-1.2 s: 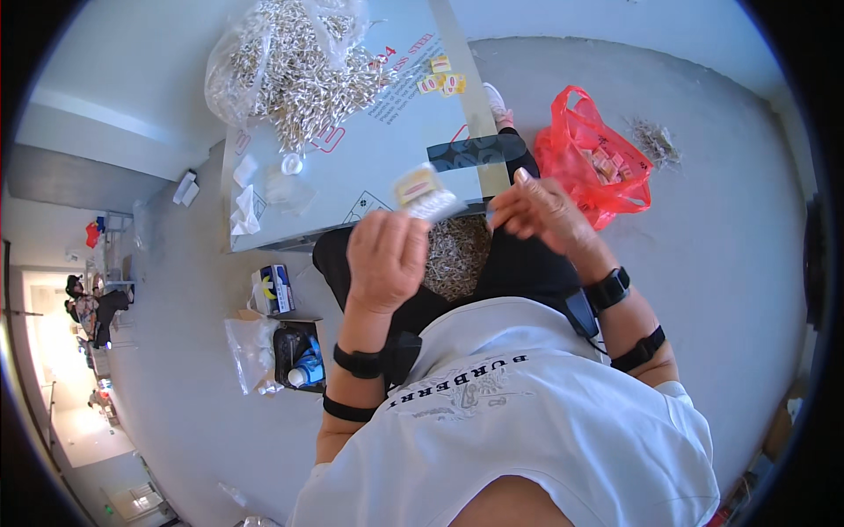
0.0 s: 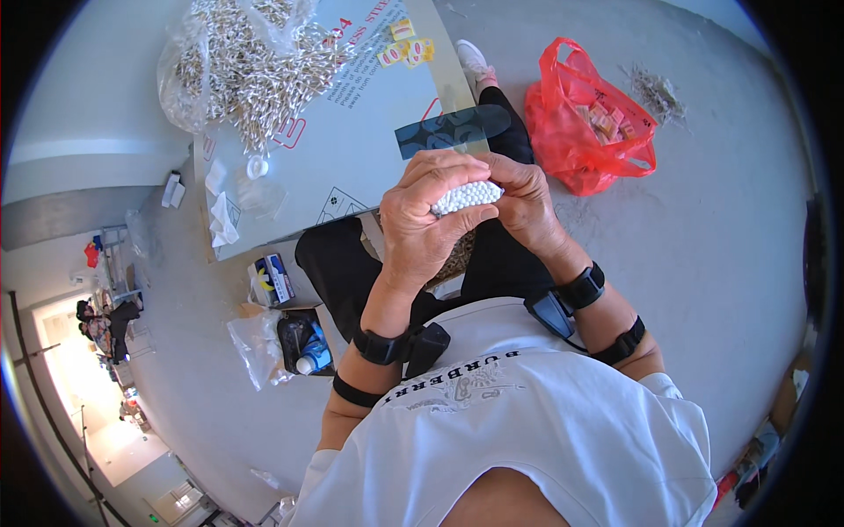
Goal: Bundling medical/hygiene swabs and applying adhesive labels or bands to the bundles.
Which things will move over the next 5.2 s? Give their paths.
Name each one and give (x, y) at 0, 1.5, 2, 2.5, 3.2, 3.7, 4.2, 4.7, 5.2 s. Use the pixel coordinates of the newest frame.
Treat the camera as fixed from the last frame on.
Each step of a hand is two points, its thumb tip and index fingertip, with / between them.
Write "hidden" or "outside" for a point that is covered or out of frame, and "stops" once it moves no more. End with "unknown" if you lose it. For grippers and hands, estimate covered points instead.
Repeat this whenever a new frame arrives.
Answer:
small clear plastic bag: hidden hidden (281, 196) (281, 196) (292, 204) (385, 211) (452, 234) (454, 177) (472, 169)
left hand: (498, 213)/(484, 174) (359, 194)/(361, 196) (261, 170)/(261, 174) (258, 176)/(260, 174) (299, 203)/(293, 203) (387, 211)/(379, 212) (434, 222)/(432, 225) (455, 164)/(454, 179) (466, 157)/(461, 175)
right hand: (467, 201)/(456, 171) (528, 156)/(518, 156) (486, 188)/(480, 191) (470, 192)/(464, 193) (471, 199)/(465, 199) (421, 211)/(413, 181) (453, 201)/(458, 203) (460, 183)/(459, 181) (472, 174)/(471, 180)

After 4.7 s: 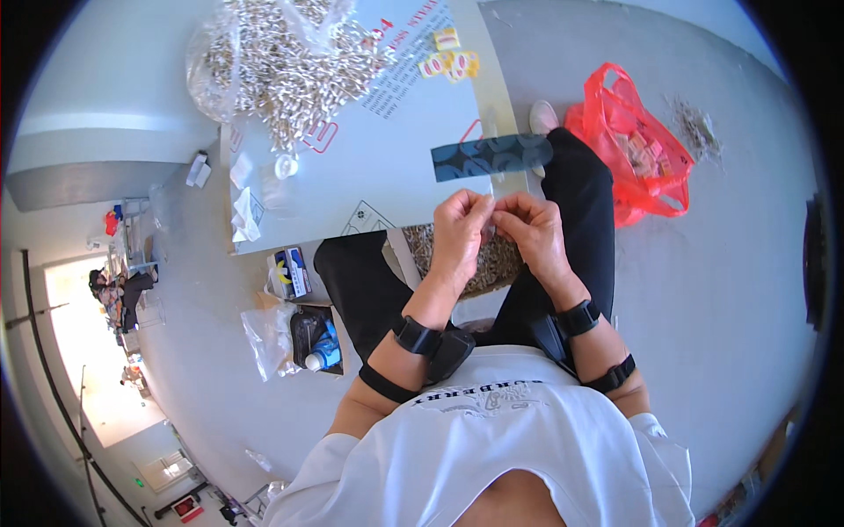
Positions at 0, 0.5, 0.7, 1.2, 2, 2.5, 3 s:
small clear plastic bag: (489, 211) (509, 206) (516, 205) (512, 200) (519, 193) (528, 194) (560, 139)
left hand: (491, 196)/(488, 212) (505, 191)/(496, 209) (502, 190)/(498, 206) (508, 197)/(506, 206) (508, 194)/(501, 200) (519, 195)/(530, 183) (546, 117)/(550, 115)
right hand: (494, 217)/(493, 214) (508, 210)/(506, 216) (516, 206)/(519, 214) (509, 207)/(508, 212) (521, 196)/(521, 203) (527, 207)/(527, 212) (571, 164)/(561, 168)

